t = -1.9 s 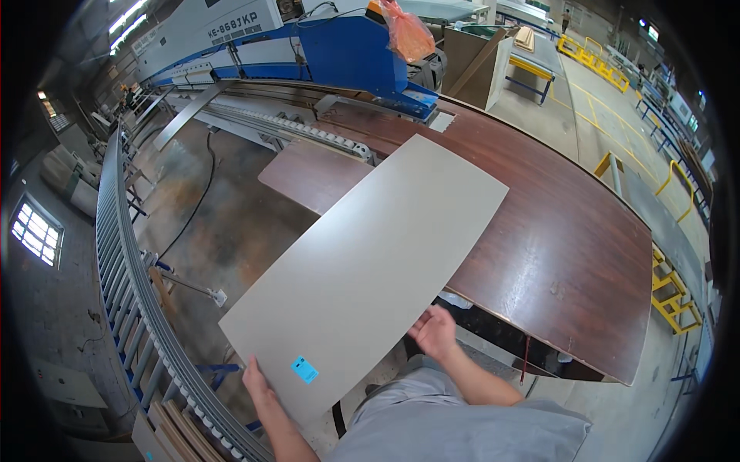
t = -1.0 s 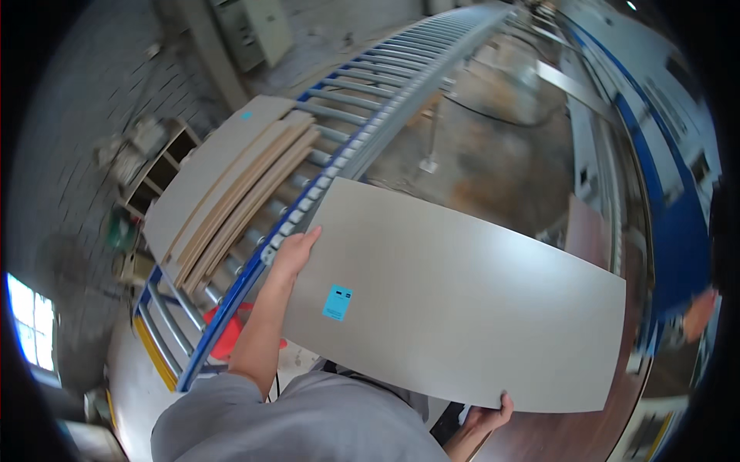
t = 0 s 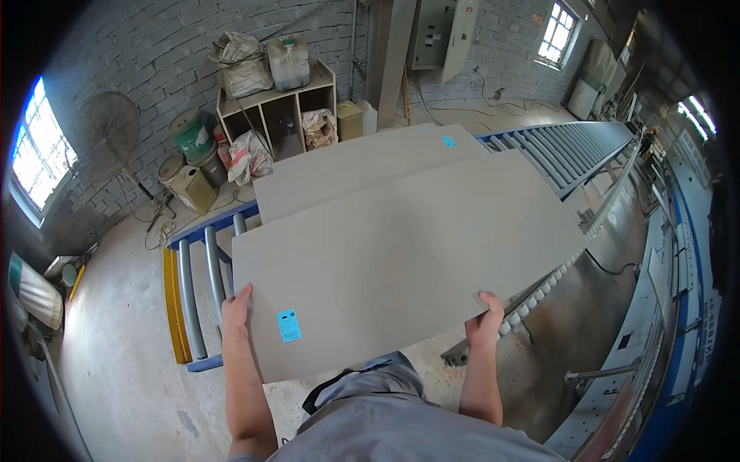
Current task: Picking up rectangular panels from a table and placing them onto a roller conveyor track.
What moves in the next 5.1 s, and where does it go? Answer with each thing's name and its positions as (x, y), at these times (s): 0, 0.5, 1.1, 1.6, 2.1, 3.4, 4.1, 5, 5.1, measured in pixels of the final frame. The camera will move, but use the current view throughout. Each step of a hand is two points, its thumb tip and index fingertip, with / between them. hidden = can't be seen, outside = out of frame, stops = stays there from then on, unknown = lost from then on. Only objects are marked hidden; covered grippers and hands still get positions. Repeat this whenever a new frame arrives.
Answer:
grey rectangular panel with blue sticker: (407, 256) (387, 177) (378, 157) (381, 167) (381, 164) (381, 165) (384, 175) (469, 208) (469, 208)
left hand: (248, 284)/(249, 292) (264, 224)/(261, 236) (262, 221)/(250, 226) (289, 241)/(264, 230) (284, 248)/(261, 234) (262, 242)/(242, 247) (302, 221)/(293, 206) (505, 353)/(508, 343) (529, 387)/(528, 376)
right hand: (484, 292)/(481, 277) (455, 204)/(450, 200) (437, 200)/(435, 205) (487, 167)/(497, 166) (490, 167)/(498, 173) (475, 160)/(483, 153) (332, 260)/(335, 246) (495, 451)/(491, 441) (495, 456)/(490, 446)

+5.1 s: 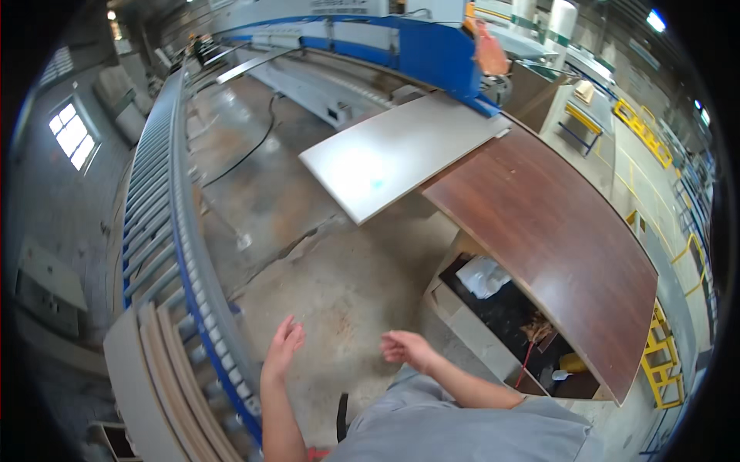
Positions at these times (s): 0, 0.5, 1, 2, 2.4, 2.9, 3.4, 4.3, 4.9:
grey rectangular panel with blue sticker: (399, 150) (433, 148) (447, 161) (436, 190) (397, 206) (232, 342) (150, 444) (146, 427) (140, 436)
left hand: (294, 325)/(291, 315) (349, 206)/(349, 207) (350, 246)/(351, 244) (284, 255)/(289, 265) (255, 279)/(260, 296) (199, 425)/(214, 424) outside outside outside
right hand: (394, 333)/(383, 337) (443, 261)/(433, 270) (415, 253)/(412, 256) (464, 233)/(457, 232) (452, 251)/(443, 246) (342, 269)/(319, 267) (190, 409)/(183, 395) (162, 418)/(163, 416) (137, 336)/(137, 327)

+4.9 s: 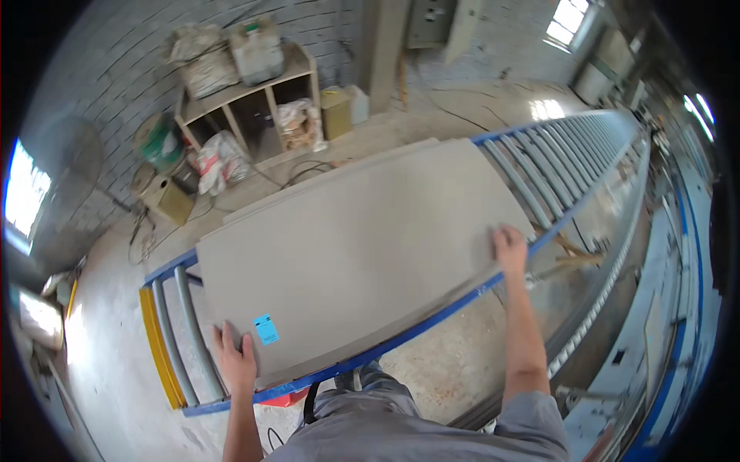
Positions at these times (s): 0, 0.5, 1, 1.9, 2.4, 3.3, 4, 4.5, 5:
grey rectangular panel with blue sticker: (364, 254) (354, 253) (356, 250) (560, 440) stops
grey rectangular panel with blue sticker: (676, 345) (676, 345) (676, 345) (676, 345) (676, 345) (676, 345) outside outside outside
left hand: (244, 340)/(222, 326) (239, 351)/(226, 340) (239, 349)/(226, 339) (235, 331)/(216, 312) (269, 343)/(258, 315) outside/(502, 452) (572, 435)/(564, 438) outside/(537, 461) (563, 430)/(555, 434)
right hand: (498, 236)/(506, 231) (519, 211)/(525, 221) (516, 211)/(523, 222) (442, 375)/(455, 363) (463, 448)/(474, 440) outside outside outside outside

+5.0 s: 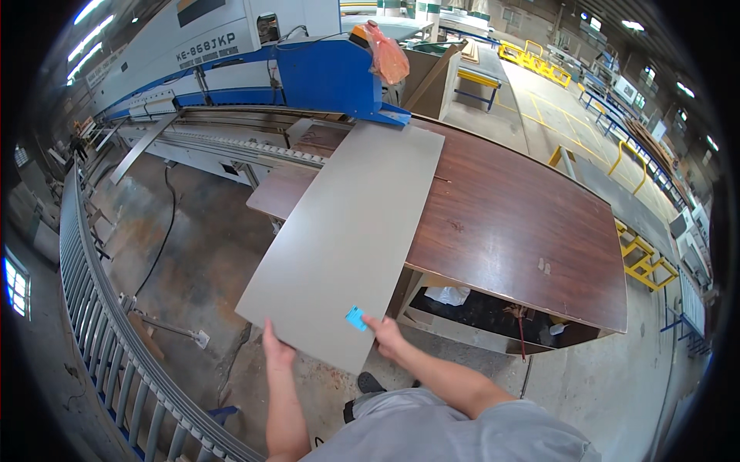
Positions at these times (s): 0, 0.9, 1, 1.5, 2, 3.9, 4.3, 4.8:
grey rectangular panel with blue sticker: (353, 237) (346, 308) (346, 321) (320, 420) outside outside outside outside
left hand: (268, 320)/(282, 314) (222, 394)/(227, 394) (226, 421)/(232, 420) outside unknown
right hand: (363, 317)/(361, 316) (428, 288)/(415, 286) (432, 296)/(418, 294) (388, 358)/(369, 361) outside outside outside outside

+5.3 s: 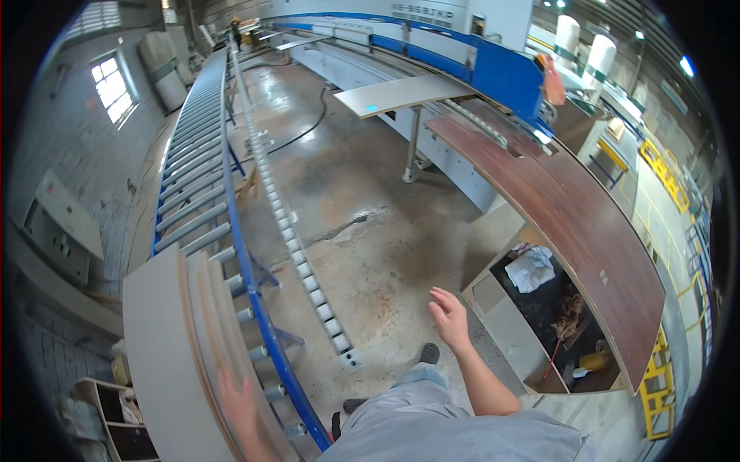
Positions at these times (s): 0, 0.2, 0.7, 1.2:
left hand: (248, 382)/(226, 370) (299, 330)/(277, 319) (315, 312)/(288, 294) (308, 307)/(282, 285)
right hand: (432, 306)/(432, 294) (494, 280)/(495, 271) (553, 270)/(569, 252) (550, 269)/(567, 250)

